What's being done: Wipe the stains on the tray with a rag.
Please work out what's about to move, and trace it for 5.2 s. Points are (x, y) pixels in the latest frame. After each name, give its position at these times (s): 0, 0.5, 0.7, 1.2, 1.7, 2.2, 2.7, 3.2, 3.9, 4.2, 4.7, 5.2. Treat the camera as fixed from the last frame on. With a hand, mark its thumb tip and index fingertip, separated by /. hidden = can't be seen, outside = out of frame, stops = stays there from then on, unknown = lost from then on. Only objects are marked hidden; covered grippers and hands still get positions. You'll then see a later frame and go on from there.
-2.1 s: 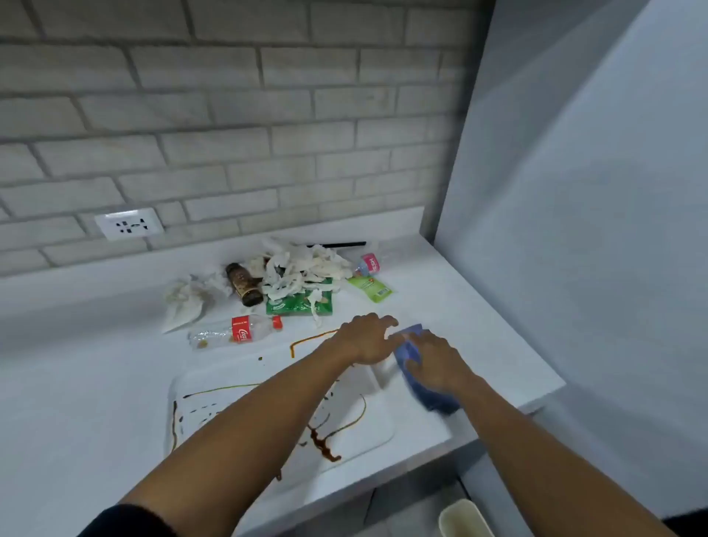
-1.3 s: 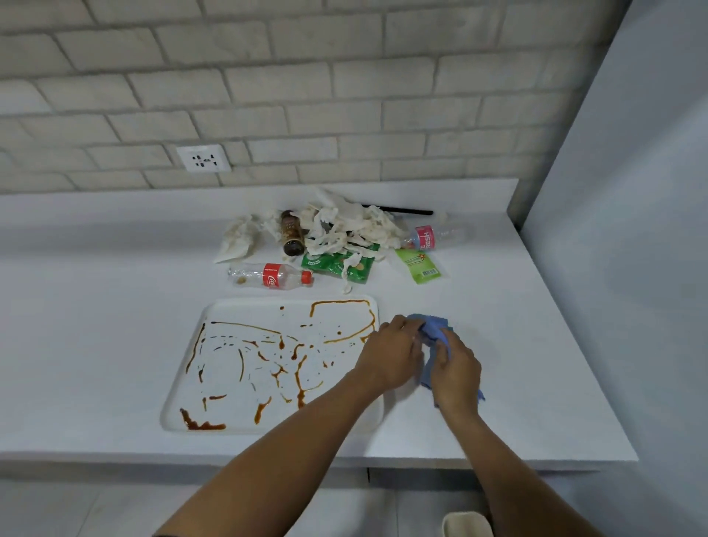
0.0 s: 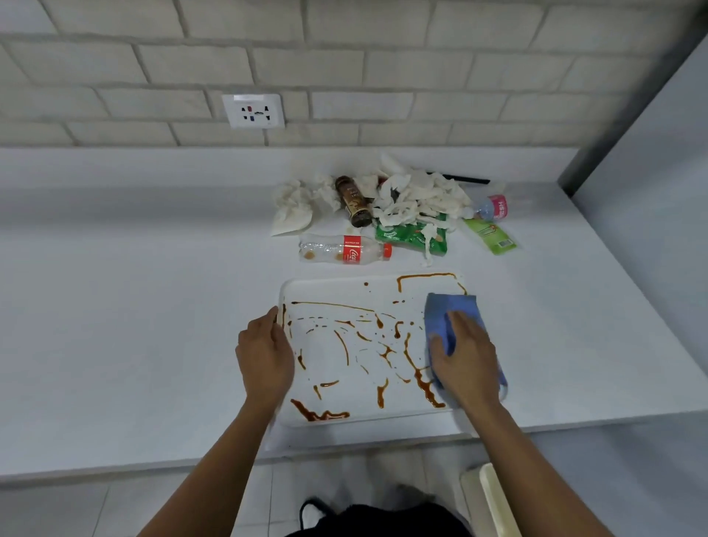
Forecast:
blue rag: (459, 343) (462, 321) (455, 304) (441, 321) (438, 300) (425, 316) (373, 312) (375, 303) (354, 300) (328, 308) (333, 298) (346, 333)
right hand: (435, 337)/(451, 316) (442, 317)/(456, 304) (435, 303)/(445, 293) (425, 340)/(423, 300) (418, 313)/(418, 284) (410, 332)/(402, 301) (342, 319)/(341, 311) (358, 336)/(346, 293) (341, 326)/(326, 288) (315, 332)/(297, 310) (304, 306)/(298, 289) (322, 349)/(308, 335)

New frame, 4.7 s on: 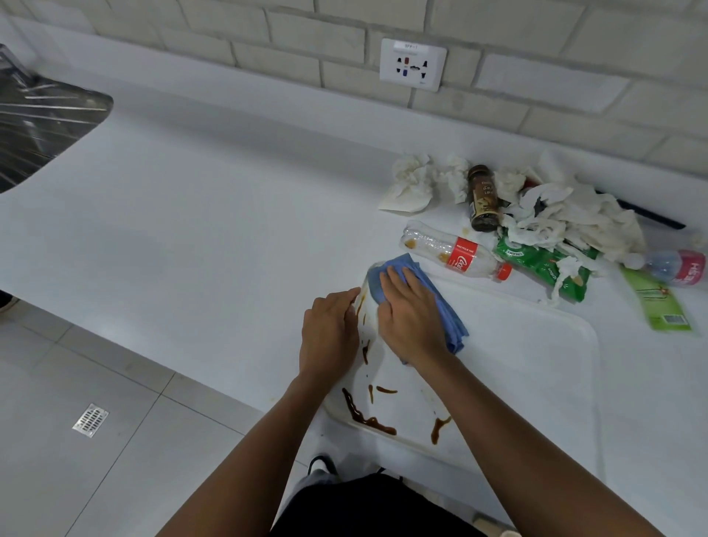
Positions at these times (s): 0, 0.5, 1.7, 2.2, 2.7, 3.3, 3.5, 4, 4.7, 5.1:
blue rag: (420, 301) (420, 345) (412, 348) (399, 386) (405, 395) (424, 392) (414, 398) (447, 415) (518, 422) (459, 395)
left hand: (349, 303)/(360, 296) (353, 305)/(356, 294) (347, 299)/(352, 302) (345, 304)/(347, 309) (349, 313)/(355, 295) stops
right hand: (387, 299)/(386, 276) (389, 352)/(379, 329) (385, 346)/(372, 315) (370, 396)/(349, 383) (379, 405)/(348, 394) (404, 401)/(370, 382) (394, 408)/(358, 402) (430, 429)/(399, 436) (506, 408)/(488, 373) (445, 391)/(445, 345)

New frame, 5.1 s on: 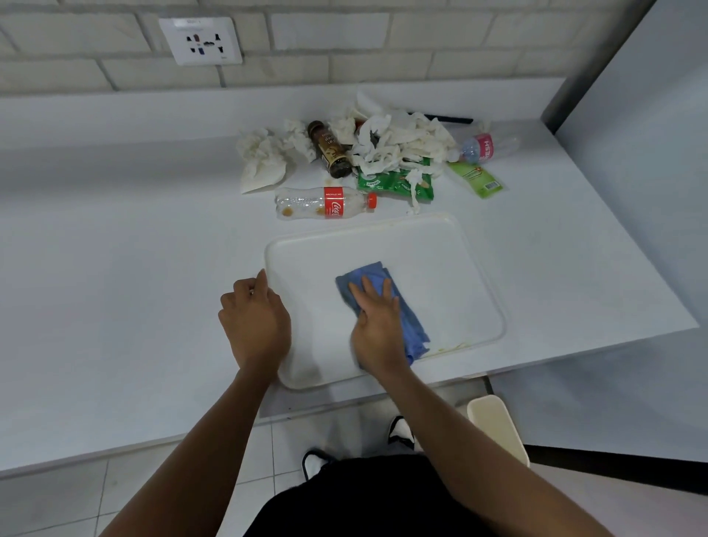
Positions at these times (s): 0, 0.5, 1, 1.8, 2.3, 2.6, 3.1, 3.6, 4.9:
blue rag: (383, 311) (421, 303) (423, 314) (464, 299) (426, 254) (429, 284) (398, 263) (366, 282) (309, 277)
right hand: (372, 314)/(355, 280) (411, 308)/(400, 273) (416, 318)/(415, 279) (453, 303)/(459, 266) (406, 242)/(406, 247) (409, 273)/(413, 254) (362, 249)/(382, 232) (335, 285)/(344, 259) (282, 269)/(283, 235)

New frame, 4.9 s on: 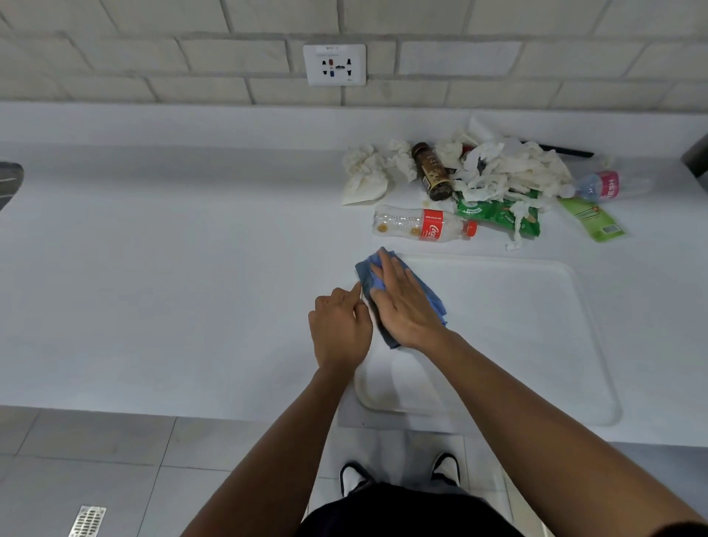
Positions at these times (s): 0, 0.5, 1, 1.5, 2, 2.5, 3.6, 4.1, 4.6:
blue rag: (399, 297) (408, 311) (409, 347) (411, 379) (455, 390) (477, 356) (479, 323) (455, 322) (446, 317)
left hand: (352, 304)/(358, 290) (354, 262)/(356, 285) (362, 270)/(360, 277) (367, 274)/(358, 272) (356, 286)/(357, 286) (358, 287)/(358, 283) (355, 290)/(359, 294) (468, 321)/(461, 299) (469, 318)/(446, 289)
right hand: (376, 284)/(380, 251) (388, 292)/(377, 268) (392, 331)/(373, 316) (388, 370)/(371, 347) (427, 386)/(409, 365) (452, 361)/(442, 330) (448, 306)/(453, 302) (611, 324)/(608, 307) (607, 328)/(589, 318)

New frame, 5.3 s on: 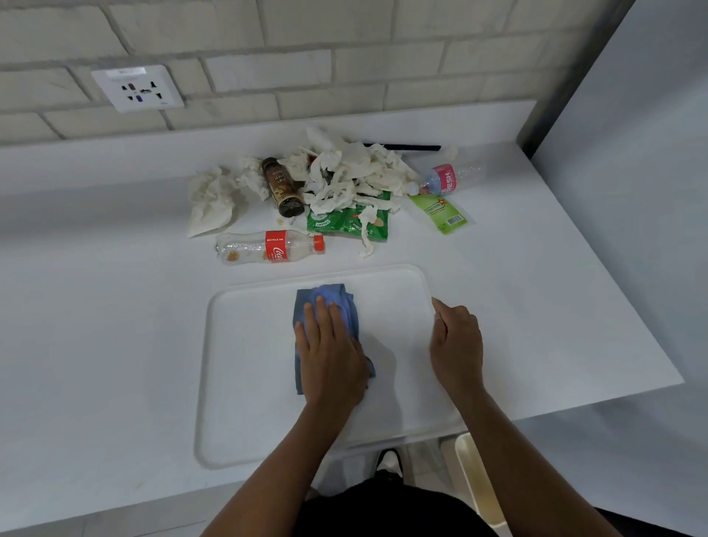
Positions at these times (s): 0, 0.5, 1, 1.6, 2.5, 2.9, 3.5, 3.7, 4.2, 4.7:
blue rag: (331, 335) (371, 326) (393, 306) (393, 336) (404, 365) (414, 399) (330, 405) (282, 392) (258, 360) (344, 356)
left hand: (347, 343)/(330, 313) (393, 348)/(375, 305) (417, 312)/(406, 279) (416, 367)/(412, 319) (423, 390)/(436, 367) (431, 424)/(451, 414) (329, 423)/(346, 387) (280, 410)/(292, 361) (282, 371)/(267, 328) (296, 333)/(297, 309)
right hand: (444, 318)/(435, 302) (442, 317)/(433, 303) (436, 321)/(428, 316) (443, 319)/(430, 313) (427, 292)/(433, 294) (428, 291)/(435, 295) (431, 301)/(430, 304) (433, 298)/(433, 304) (431, 295)/(431, 303) (420, 289)/(426, 277)

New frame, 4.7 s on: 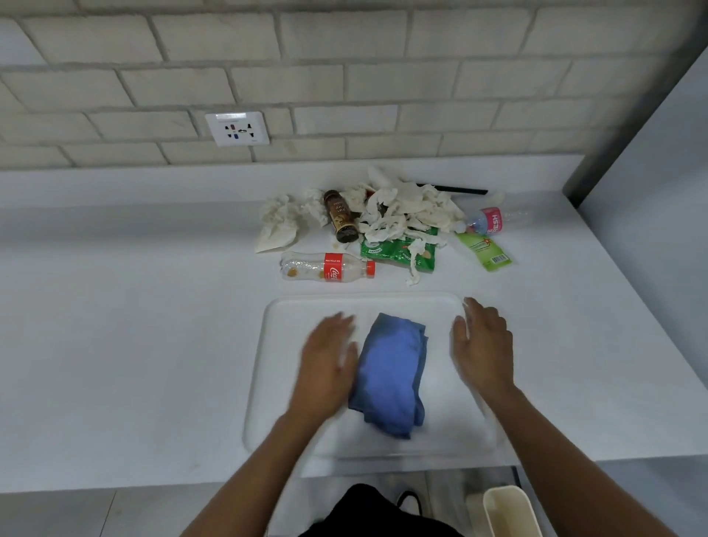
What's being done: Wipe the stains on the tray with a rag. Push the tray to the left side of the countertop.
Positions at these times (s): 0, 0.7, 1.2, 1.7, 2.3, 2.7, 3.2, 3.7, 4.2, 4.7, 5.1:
blue rag: (391, 373) (410, 351) (491, 330) (509, 338) (517, 348) (517, 348) (517, 348) (517, 348) hidden hidden hidden
white rectangular tray: (368, 374) (368, 374) (368, 374) (368, 374) (368, 374) (356, 375) (247, 412) (189, 396) (141, 349) (128, 279) (133, 245)
left hand: (349, 345)/(350, 324) (249, 368)/(250, 357) (263, 370)/(249, 351) (263, 371)/(250, 351) (263, 373)/(250, 351) (243, 371)/(246, 351) (111, 425)/(115, 404) (123, 432)/(91, 417) (79, 374)/(52, 360) (87, 301)/(58, 290) (96, 266)/(70, 259)
right hand: (465, 319)/(471, 309) (402, 362)/(402, 325) (502, 329)/(502, 313) (504, 349)/(494, 317) (465, 352)/(468, 335) (473, 372)/(468, 331) (366, 389)/(365, 353) (273, 396)/(278, 368) (213, 353)/(231, 328) (192, 288)/(209, 272) (191, 251)/(207, 241)

